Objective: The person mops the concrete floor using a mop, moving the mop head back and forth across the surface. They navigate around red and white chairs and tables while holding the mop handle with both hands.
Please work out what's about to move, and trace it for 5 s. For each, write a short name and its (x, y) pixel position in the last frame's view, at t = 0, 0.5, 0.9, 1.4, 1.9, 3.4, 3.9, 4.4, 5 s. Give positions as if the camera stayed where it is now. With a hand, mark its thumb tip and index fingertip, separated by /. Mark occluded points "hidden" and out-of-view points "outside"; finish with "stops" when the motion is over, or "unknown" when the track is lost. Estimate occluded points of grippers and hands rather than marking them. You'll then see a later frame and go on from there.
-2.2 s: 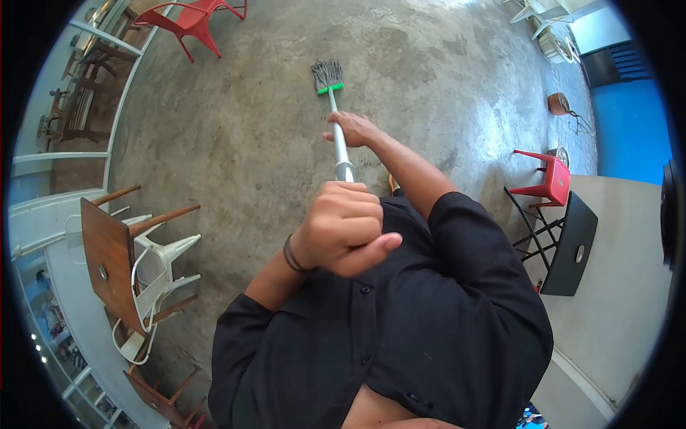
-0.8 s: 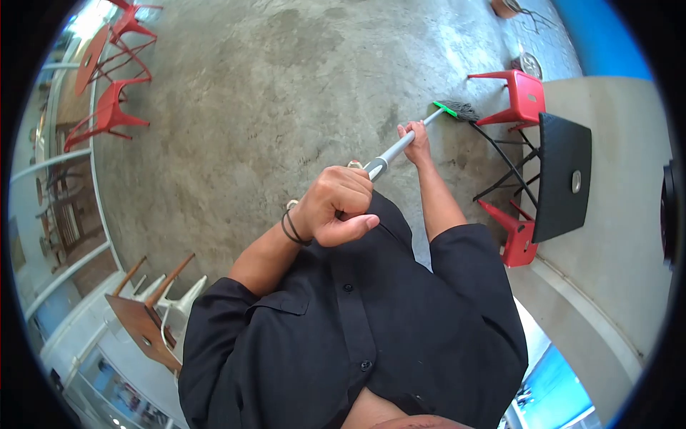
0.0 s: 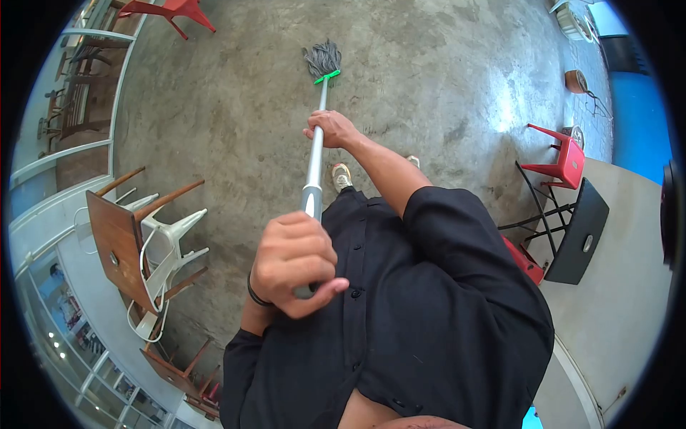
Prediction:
string mop with silver handle and green clamp: (317, 143) (456, 160) (525, 203) (469, 198) (293, 225) (437, 262) (281, 303) (380, 321) (473, 323)
left hand: (345, 280)/(319, 277) (468, 290)/(462, 275) (527, 276)/(529, 263) (449, 297)/(447, 287) (295, 364)/(283, 356) (403, 365)/(398, 357) (294, 411)/(283, 403) (366, 426)/(359, 419) (447, 388)/(447, 383)
right hand: (306, 134)/(317, 133) (418, 138)/(425, 139) (496, 179)/(501, 180) (447, 168)/(452, 169) (292, 194)/(295, 186) (420, 216)/(428, 218) (276, 262)/(283, 254) (356, 276)/(363, 269) (463, 282)/(466, 286)

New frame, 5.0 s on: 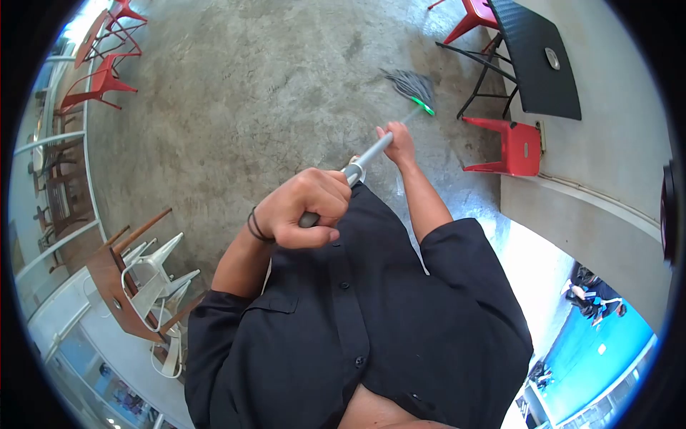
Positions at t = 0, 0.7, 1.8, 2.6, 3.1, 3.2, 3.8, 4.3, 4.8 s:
string mop with silver handle and green clamp: (381, 145) (178, 245) (383, 240) (213, 294) (195, 340) (203, 336) (354, 307) (347, 317) (217, 348)
left hand: (320, 237)/(302, 217) (161, 343)/(157, 337) (345, 343)/(330, 331) (209, 382)/(204, 376) (198, 412)/(197, 407) (204, 413)/(202, 407) (325, 401)/(314, 392) (308, 388)/(298, 385) (227, 410)/(220, 408)
right hand: (374, 131)/(385, 135) (202, 214)/(208, 209) (379, 200)/(389, 201) (226, 250)/(233, 247) (205, 309)/(210, 303) (211, 304)/(217, 298) (349, 256)/(357, 254) (354, 270)/(362, 271) (223, 309)/(228, 305)

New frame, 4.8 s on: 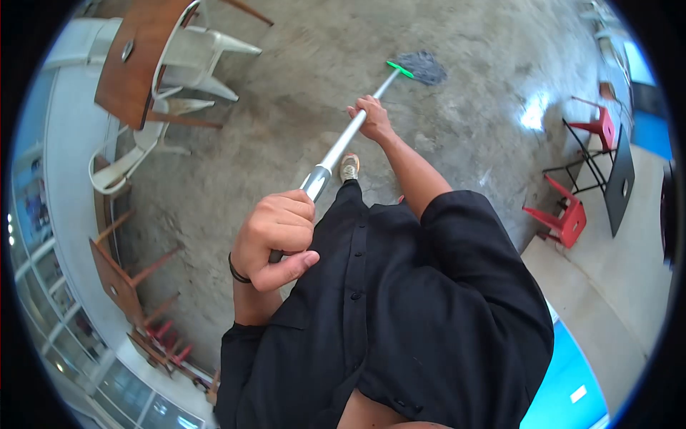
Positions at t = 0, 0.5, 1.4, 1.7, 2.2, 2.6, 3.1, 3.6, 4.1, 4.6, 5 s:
string mop with silver handle and green clamp: (353, 128) (332, 174) (503, 280) (460, 257) (252, 224) (265, 262) (450, 311) (465, 318) (294, 288) (211, 293) (316, 321)
left hand: (309, 267)/(280, 250) (291, 343)/(275, 319) (501, 334)/(498, 321) (439, 346)/(423, 325) (234, 368)/(218, 341) (249, 397)/(238, 376) (422, 408)/(427, 404) (440, 379)/(440, 371) (239, 379)/(238, 369) (175, 387)/(181, 377) (263, 407)/(257, 398)
right hand: (348, 111)/(357, 112) (323, 149)/(336, 144) (491, 247)/(490, 256) (450, 214)/(453, 224) (264, 184)/(276, 179) (265, 224)/(275, 217) (433, 255)/(435, 257) (460, 278)/(460, 286) (311, 235)/(320, 235) (235, 248)/(237, 244) (329, 268)/(329, 265)

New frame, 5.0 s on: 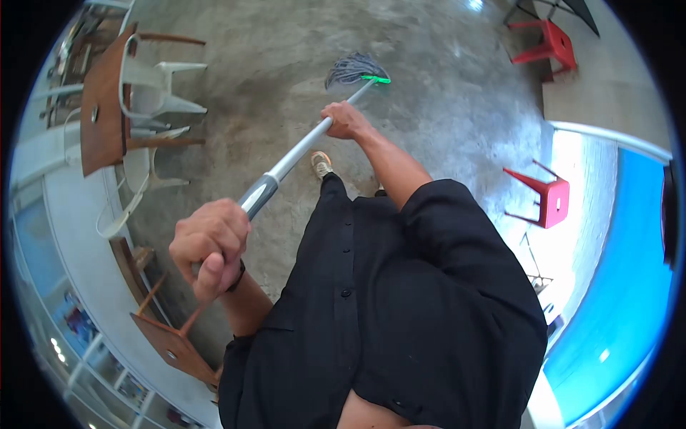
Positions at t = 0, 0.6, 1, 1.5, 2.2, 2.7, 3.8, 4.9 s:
string mop with silver handle and green clamp: (315, 134) (482, 186) (332, 174) (190, 243) (338, 217) (437, 245) (206, 320) (369, 313)
left hand: (219, 261)/(221, 261) (482, 226)/(464, 222) (259, 283)/(236, 283) (179, 343)/(177, 345) (295, 345)/(282, 340) (401, 320)/(385, 318) (214, 397)/(213, 394) (334, 393)/(323, 390)
right hand: (327, 126)/(327, 125) (464, 169)/(470, 173) (346, 148)/(354, 151) (214, 218)/(217, 215) (341, 181)/(347, 179) (430, 214)/(437, 219) (217, 288)/(221, 281) (377, 257)/(384, 261)

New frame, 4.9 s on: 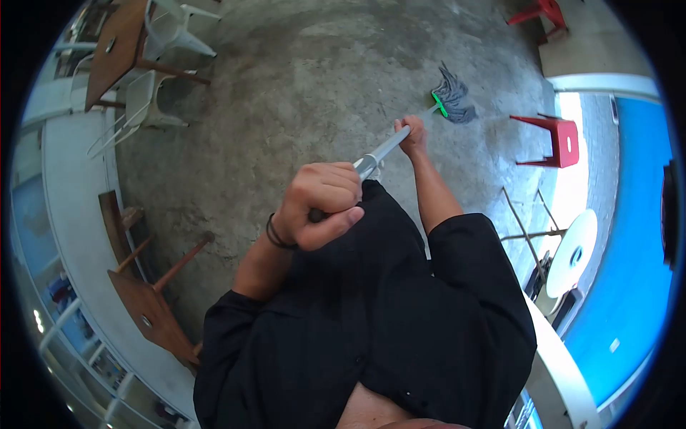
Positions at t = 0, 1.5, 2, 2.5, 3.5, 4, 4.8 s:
string mop with silver handle and green clamp: (397, 138) (371, 222) (375, 248) (215, 279) (351, 344) (352, 348) (211, 372)
left hand: (352, 213)/(327, 214) (319, 325)/(308, 320) (324, 343)/(309, 341) (210, 382)/(202, 375) (324, 418)/(315, 416) (312, 402)/(301, 400) outside/(213, 425)
right hand: (395, 122)/(403, 127) (373, 185)/(384, 184) (380, 204)/(389, 207) (219, 241)/(226, 237) (355, 287)/(361, 285) (368, 302)/(373, 306) (216, 341)/(220, 333)

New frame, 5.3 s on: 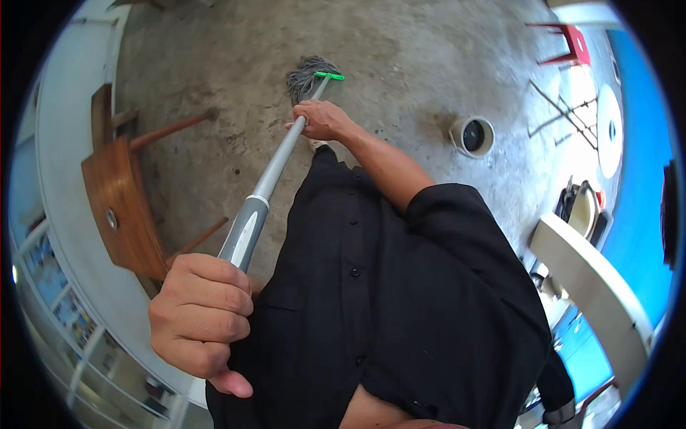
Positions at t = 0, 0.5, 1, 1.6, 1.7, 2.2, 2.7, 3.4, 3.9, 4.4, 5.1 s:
string mop with silver handle and green clamp: (292, 138) (438, 158) (256, 196) (186, 277) (200, 277) (358, 278) (329, 279) (195, 313) (286, 320) (352, 324) (220, 343)
left hand: (254, 394)/(214, 341) (412, 284)/(376, 264) (180, 323)/(177, 311) (182, 399)/(177, 380) (191, 405)/(187, 386) (317, 403)/(305, 389) (282, 385)/(268, 372) (202, 403)/(199, 394) (275, 420)/(267, 410) (317, 399)/(306, 394) (226, 409)/(226, 403)
right hand: (288, 129)/(302, 123) (417, 130)/(427, 133) (285, 158)/(296, 155) (207, 240)/(210, 230) (220, 238)/(221, 228) (356, 219)/(368, 213) (344, 223)/(355, 224) (211, 273)/(214, 264) (289, 262)/(298, 256) (366, 266)/(371, 271) (225, 301)/(228, 296)

